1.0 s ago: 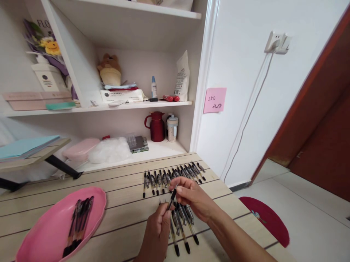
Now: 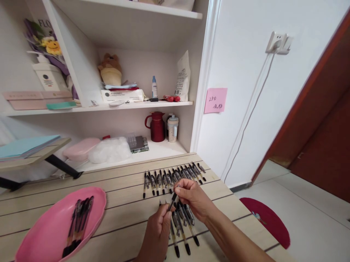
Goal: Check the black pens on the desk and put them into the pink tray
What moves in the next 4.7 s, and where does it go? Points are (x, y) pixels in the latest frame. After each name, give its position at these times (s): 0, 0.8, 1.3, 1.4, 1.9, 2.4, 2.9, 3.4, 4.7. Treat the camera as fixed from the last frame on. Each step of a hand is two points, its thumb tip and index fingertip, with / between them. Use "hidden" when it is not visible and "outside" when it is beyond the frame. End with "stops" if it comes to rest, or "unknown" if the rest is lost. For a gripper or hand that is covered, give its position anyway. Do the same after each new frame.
black gel pen: (171, 203) (171, 204) (175, 204) (175, 205) (173, 205) (168, 200) hidden hidden (82, 220)
black gel pen: (191, 226) (191, 226) (191, 226) (191, 226) (191, 226) (191, 226) (191, 226) (189, 222) (168, 225)
clear and black pen cap: hidden (195, 207) (185, 179) (185, 181) (177, 190) (174, 186) hidden hidden hidden
left hand: (172, 212)/(175, 209) (172, 210)/(176, 211) (174, 212)/(179, 218) (175, 212)/(179, 218) (174, 212)/(179, 215) (168, 208)/(172, 204) unknown
right hand: (176, 190)/(178, 191) (197, 205)/(192, 196) (190, 174)/(188, 173) (189, 175)/(188, 174) (178, 189)/(175, 187) (182, 182)/(176, 178) (193, 215)/(199, 224) (196, 226)/(198, 235) (179, 195)/(180, 193)

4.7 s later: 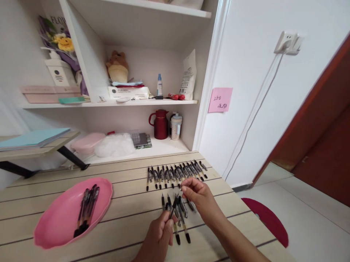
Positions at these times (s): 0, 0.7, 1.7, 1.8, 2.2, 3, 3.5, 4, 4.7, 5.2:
black gel pen: (171, 213) (171, 214) (171, 213) (172, 214) (171, 212) (172, 213) (171, 212) (171, 213) (170, 214) (118, 187)
clear and black pen cap: (190, 205) hidden hidden hidden hidden hidden (188, 190) (182, 192) (178, 198) (123, 175)
left hand: (175, 220)/(178, 224) (174, 220)/(179, 222) (174, 220)/(179, 222) (174, 221)/(179, 223) (173, 220)/(178, 220) (173, 220)/(178, 226) (173, 219)/(175, 230) (172, 220)/(176, 227) (171, 220)/(177, 222) (119, 193)/(119, 200)
right hand: (182, 187)/(183, 186) (180, 193)/(180, 184) (180, 199)/(178, 196) (180, 198)/(183, 200) (179, 200)/(177, 196) (180, 198)/(181, 197) (189, 197)/(187, 192) (181, 194)/(179, 193) (175, 203)/(175, 210) (182, 195)/(179, 198)

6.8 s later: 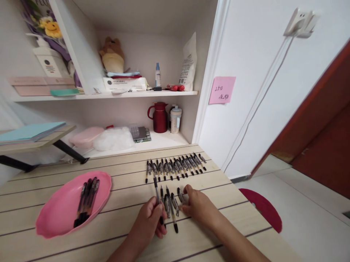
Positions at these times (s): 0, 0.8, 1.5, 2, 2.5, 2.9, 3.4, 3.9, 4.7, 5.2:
black gel pen: (159, 202) (160, 182) (157, 181) (158, 181) (158, 181) (157, 182) (158, 182) (156, 181) (159, 182) (155, 185)
clear and black pen cap: (180, 196) (180, 196) (180, 196) (180, 196) (180, 196) (180, 196) (180, 196) (180, 196) (169, 162) (162, 170)
left hand: (164, 204)/(164, 211) (161, 189)/(164, 181) (158, 191)/(160, 182) (159, 192)/(162, 181) (158, 191)/(162, 183) (158, 191)/(162, 182) (157, 192)/(160, 183) (155, 190)/(157, 182) (157, 193)/(162, 184) (156, 193)/(160, 184)
right hand: (186, 207)/(185, 195) (170, 157)/(171, 158) (162, 164)/(165, 167) (163, 167)/(164, 167) (164, 167)/(166, 167) (163, 168)/(165, 167) (164, 168)/(165, 167) (176, 184)/(175, 185) (169, 162)/(172, 158) (160, 171)/(162, 168)

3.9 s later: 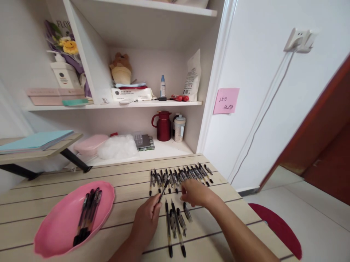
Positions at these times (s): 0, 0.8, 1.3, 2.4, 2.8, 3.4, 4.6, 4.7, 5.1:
black gel pen: (162, 194) (166, 197) (162, 199) (80, 214) stops
black gel pen: (178, 229) (178, 229) (178, 229) (178, 229) (178, 225) (157, 215) (163, 195) (164, 195) (168, 200)
clear and black pen cap: (187, 212) (176, 174) (168, 183) (83, 201) hidden hidden hidden hidden hidden
left hand: (160, 204)/(162, 195) (163, 208)/(167, 197) (161, 209)/(166, 198) (84, 219)/(79, 220) (140, 214)/(142, 215) (160, 208)/(161, 213) (167, 200)/(169, 199) (168, 202)/(170, 200) (171, 206)/(174, 206)
right hand: (183, 199)/(182, 199) (175, 174)/(178, 170) (167, 183)/(168, 180) (178, 195)/(179, 200) (182, 245)/(188, 248) (186, 220)/(187, 216) outside (216, 255)/(211, 257) (177, 176)/(178, 173)

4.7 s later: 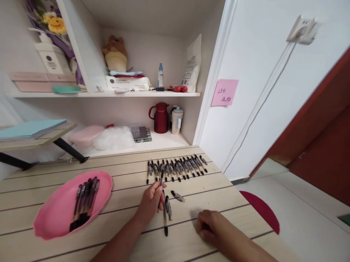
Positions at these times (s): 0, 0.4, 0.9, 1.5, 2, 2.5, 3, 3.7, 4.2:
clear and black pen cap: (178, 196) (178, 196) (178, 196) (178, 196) (178, 196) (178, 196) (178, 196) (175, 188) (177, 159)
right hand: (207, 233)/(202, 235) (173, 165)/(174, 163) (170, 170)/(171, 165) (169, 171)/(170, 172) (167, 174)/(168, 172) (169, 172)/(171, 172) (169, 172)/(170, 171) (180, 193)/(174, 186) (175, 163)/(177, 159)

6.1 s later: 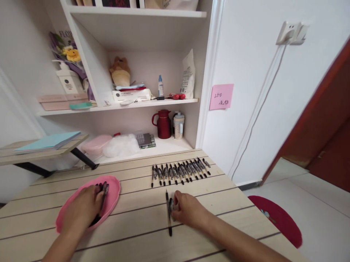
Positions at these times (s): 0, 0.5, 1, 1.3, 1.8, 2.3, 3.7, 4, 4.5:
black gel pen: (168, 213) (170, 213) (164, 208) (168, 197) (165, 188) (165, 184) (164, 186) (159, 184) (161, 187)
clear and black pen cap: (171, 207) (171, 207) (171, 207) (171, 207) (171, 207) (171, 207) (171, 207) (171, 207) (178, 162)
left hand: (105, 194)/(102, 196) (167, 206)/(167, 198) (165, 202)/(167, 194) (171, 190)/(173, 189) (168, 187)/(169, 187) (168, 187)/(167, 184) (167, 188)/(167, 185) (162, 186)/(161, 182) (166, 189)/(166, 184)
right hand: (177, 213)/(176, 205) (181, 216)/(175, 206) (185, 203)/(182, 201) (176, 169)/(176, 169) (171, 170)/(171, 170) (169, 174)/(171, 175) (167, 174)/(171, 177) (167, 194)/(170, 190) (178, 163)/(177, 159)

